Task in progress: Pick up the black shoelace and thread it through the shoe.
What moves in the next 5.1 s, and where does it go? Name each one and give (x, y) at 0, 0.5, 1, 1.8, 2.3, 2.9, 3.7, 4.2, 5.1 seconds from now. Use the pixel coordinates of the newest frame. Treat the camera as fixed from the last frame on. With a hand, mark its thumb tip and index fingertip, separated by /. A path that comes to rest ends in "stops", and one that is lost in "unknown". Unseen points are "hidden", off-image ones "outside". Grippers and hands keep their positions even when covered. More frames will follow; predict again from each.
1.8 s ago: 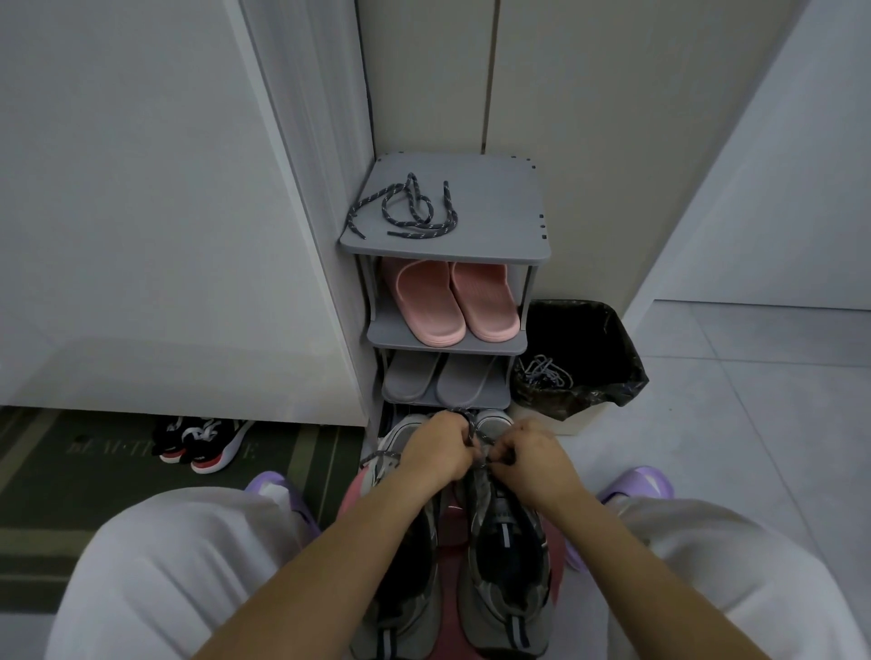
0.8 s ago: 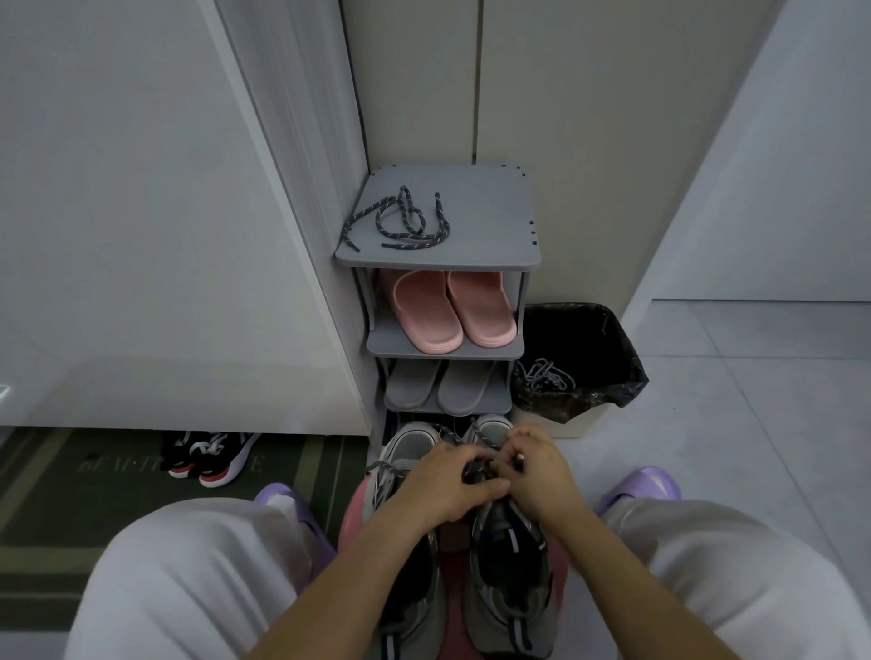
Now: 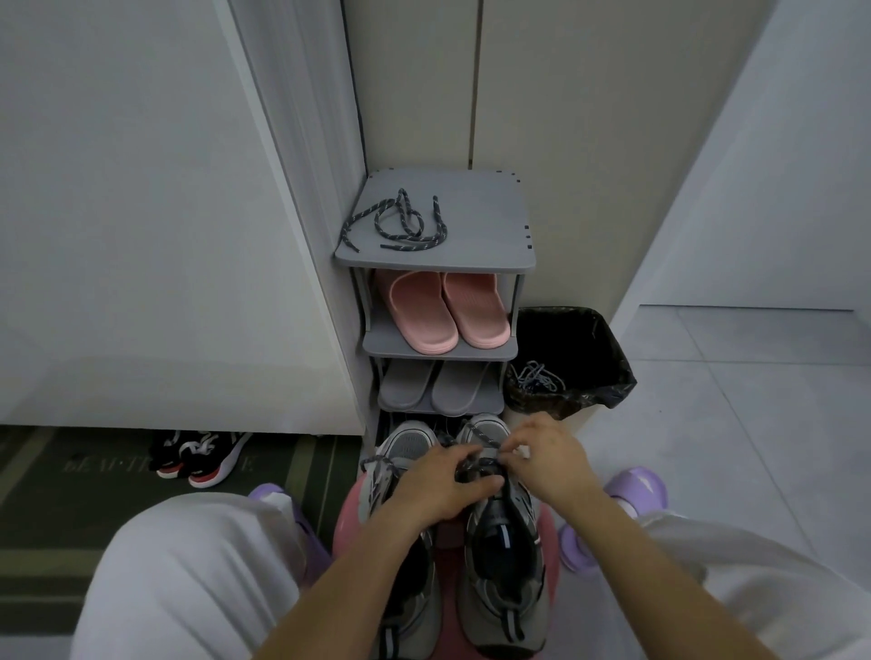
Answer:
black speckled shoelace: (486, 463) (496, 463) (479, 466) (501, 461) (491, 457) (493, 461) (518, 464) (533, 450) (514, 461)
left hand: (501, 481)/(482, 444) (496, 479)/(481, 446) (497, 479)/(477, 444) (494, 472)/(477, 442) (497, 472)/(476, 442) (496, 473)/(478, 444) (493, 471)/(469, 446) (434, 442)/(422, 452) (446, 472)/(442, 501)
right hand: (499, 448)/(499, 446) (551, 445)/(558, 449) (490, 455)/(498, 456) (508, 450)/(511, 451) (507, 452)/(507, 444) (518, 454)/(530, 462) (598, 466)/(604, 480) (600, 425)/(591, 426) (614, 431)/(598, 426)

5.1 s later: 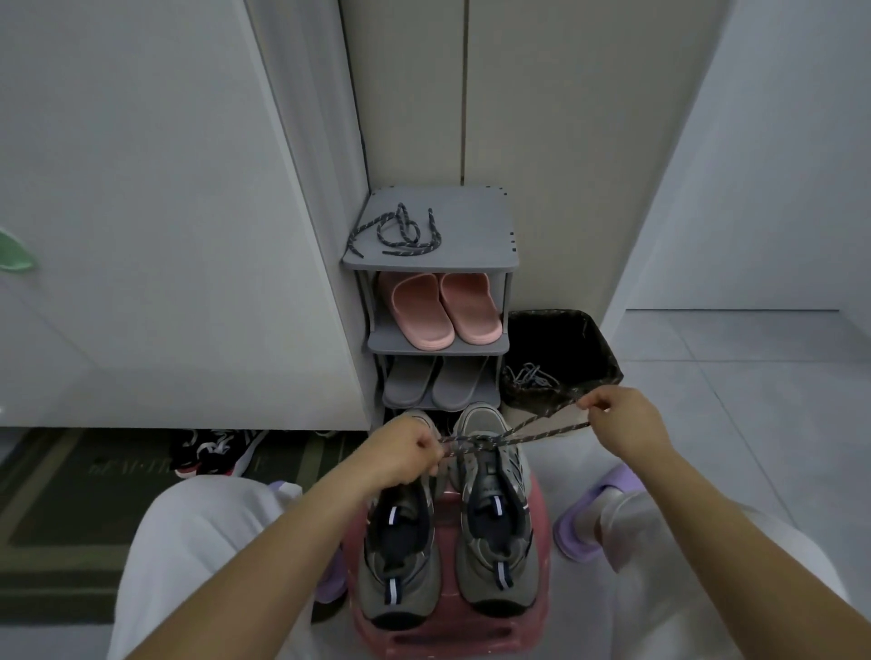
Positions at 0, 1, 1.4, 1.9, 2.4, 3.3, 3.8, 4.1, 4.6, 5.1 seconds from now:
black speckled shoelace: (504, 437) (497, 446) (495, 447) (505, 447) (483, 438) (508, 437) (469, 442) (494, 439) (484, 439) (457, 441)
left hand: (443, 446)/(439, 471) (496, 452)/(495, 441) (493, 450)/(494, 449) (487, 451)/(499, 455) (412, 437)/(416, 446) (480, 443)/(488, 452) (401, 470)/(407, 484) (485, 442)/(486, 437) (444, 445)/(447, 460) (411, 472)/(411, 481)
right hand: (592, 409)/(579, 406) (511, 435)/(508, 438) (498, 439)/(492, 439) (500, 473)/(503, 462) (509, 470)/(505, 471) (511, 468)/(504, 478) stops

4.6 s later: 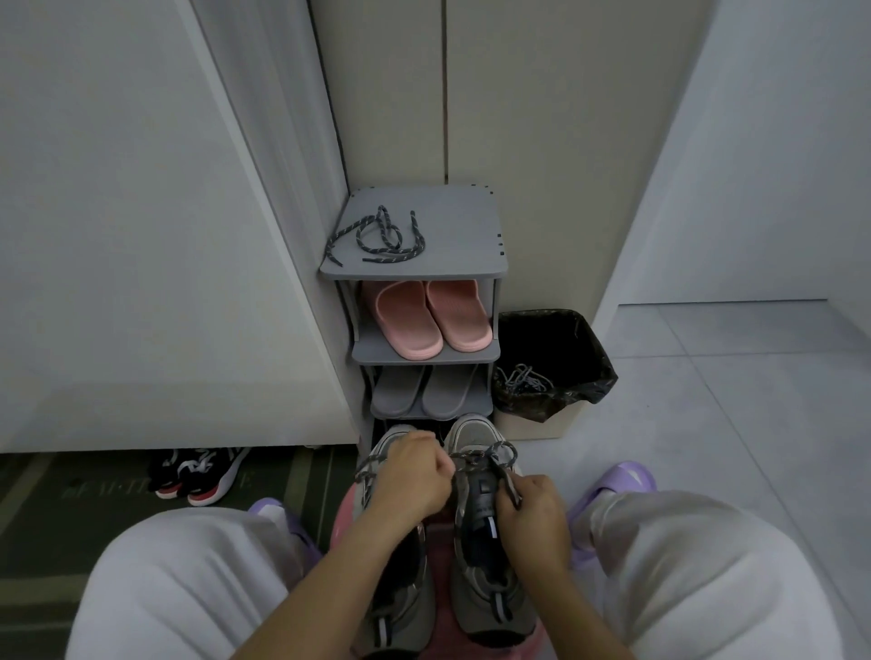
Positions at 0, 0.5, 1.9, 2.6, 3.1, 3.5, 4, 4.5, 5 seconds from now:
black speckled shoelace: (476, 456) (448, 460) (441, 360) (449, 436) (463, 450) (460, 452) (460, 455) (459, 467) (460, 469)
left hand: (434, 463)/(438, 482) (399, 496)/(399, 505) (408, 393)/(418, 398) (448, 438)/(441, 439) (461, 447)/(450, 451) (461, 446)/(448, 453) (468, 452)/(450, 456) (478, 483)/(471, 449) (476, 486)/(471, 454)
right hand: (507, 482)/(502, 493) (506, 483)/(503, 495) (479, 337)/(481, 348) (476, 429)/(484, 438) (472, 466)/(470, 467) (470, 466)/(468, 463) (467, 463)/(468, 472) (478, 462)/(475, 467) (480, 469)/(474, 473)

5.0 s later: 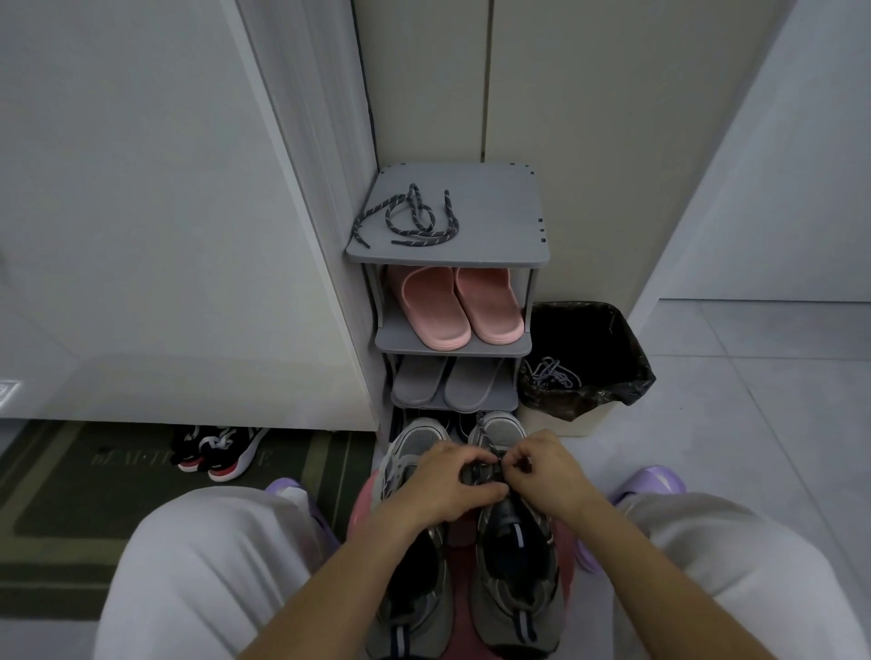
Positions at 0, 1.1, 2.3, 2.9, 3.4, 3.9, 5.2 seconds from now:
black speckled shoelace: (486, 469) (507, 463) (496, 465) (527, 463) (504, 464) (526, 467) (529, 468)
left hand: (504, 490)/(498, 454) (507, 489)/(497, 459) (507, 487)/(461, 430) (503, 485)/(482, 432) (505, 484)/(492, 439) (508, 482)/(481, 452) (478, 479)/(475, 510)
right hand: (507, 471)/(500, 475) (540, 445)/(537, 441) (512, 456)/(533, 471) (608, 460)/(618, 480) (524, 458)/(544, 479) (572, 463)/(598, 489) (595, 437)/(601, 424)

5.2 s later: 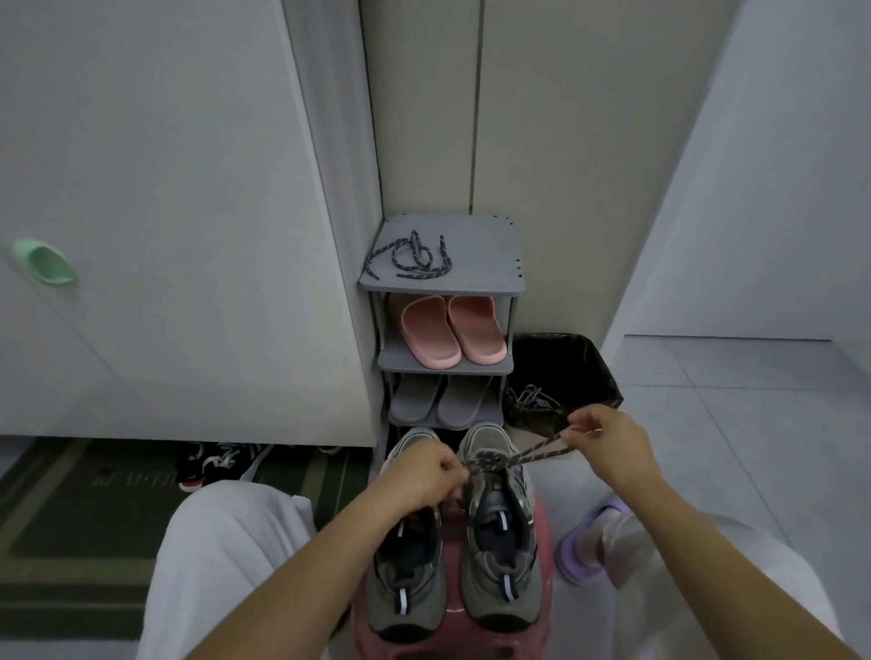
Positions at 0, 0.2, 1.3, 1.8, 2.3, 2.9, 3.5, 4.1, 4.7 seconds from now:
black speckled shoelace: (510, 459) (510, 458) (501, 463) (509, 466) (477, 463) (514, 469) (485, 464) (506, 465) (489, 463)
left hand: (468, 467)/(465, 490) (504, 458)/(488, 475) (506, 476)/(503, 465) (499, 466)/(505, 476) (422, 453)/(421, 462) (503, 466)/(503, 462) (443, 460)/(438, 475) (500, 467)/(498, 462) (468, 488)/(468, 493)
right hand: (563, 433)/(569, 424) (525, 433)/(532, 447) (516, 455)/(512, 457) (504, 487)/(510, 483) (513, 491)/(512, 498) (512, 490)/(511, 493) (512, 489)/(511, 493) (512, 489)/(512, 495) (512, 485)/(515, 479)

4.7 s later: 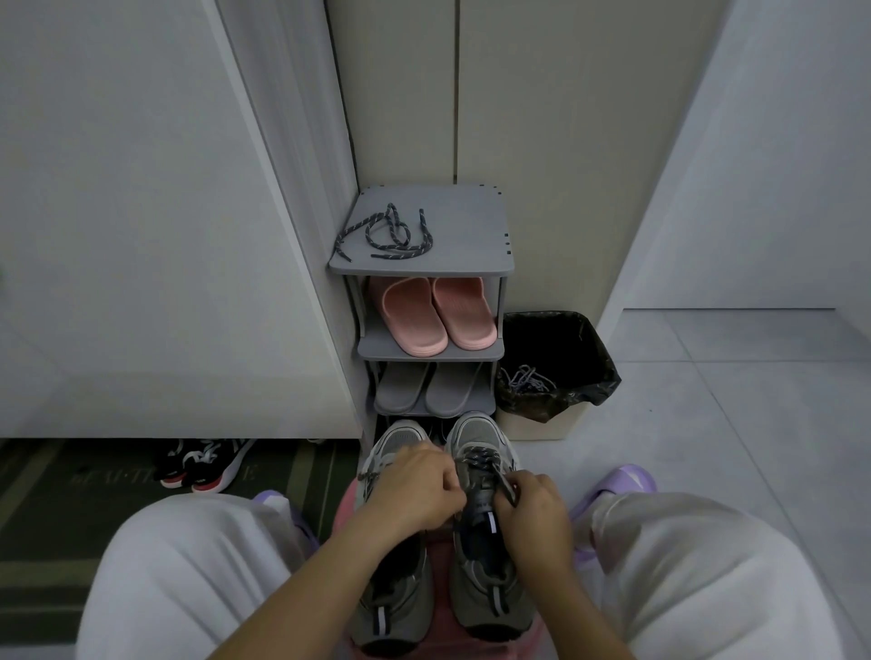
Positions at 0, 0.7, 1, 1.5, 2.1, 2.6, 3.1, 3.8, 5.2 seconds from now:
black speckled shoelace: (476, 461) (460, 428) (424, 375) (439, 395) (455, 438) (454, 440) (465, 451) (476, 461) (487, 468)
left hand: (454, 489)/(454, 495) (454, 398)/(438, 420) (400, 366)/(407, 380) (425, 440)/(420, 443) (456, 445)/(451, 450) (460, 452)/(453, 453) (470, 452)/(456, 468) (486, 496)/(474, 452) (481, 492)/(455, 440)
right hand: (502, 483)/(506, 475) (475, 432)/(481, 433) (440, 386)/(458, 408) (469, 358)/(465, 352) (476, 468)/(499, 489) (473, 468)/(468, 471) (477, 470)/(478, 486) (492, 458)/(491, 466) (543, 467)/(557, 488)

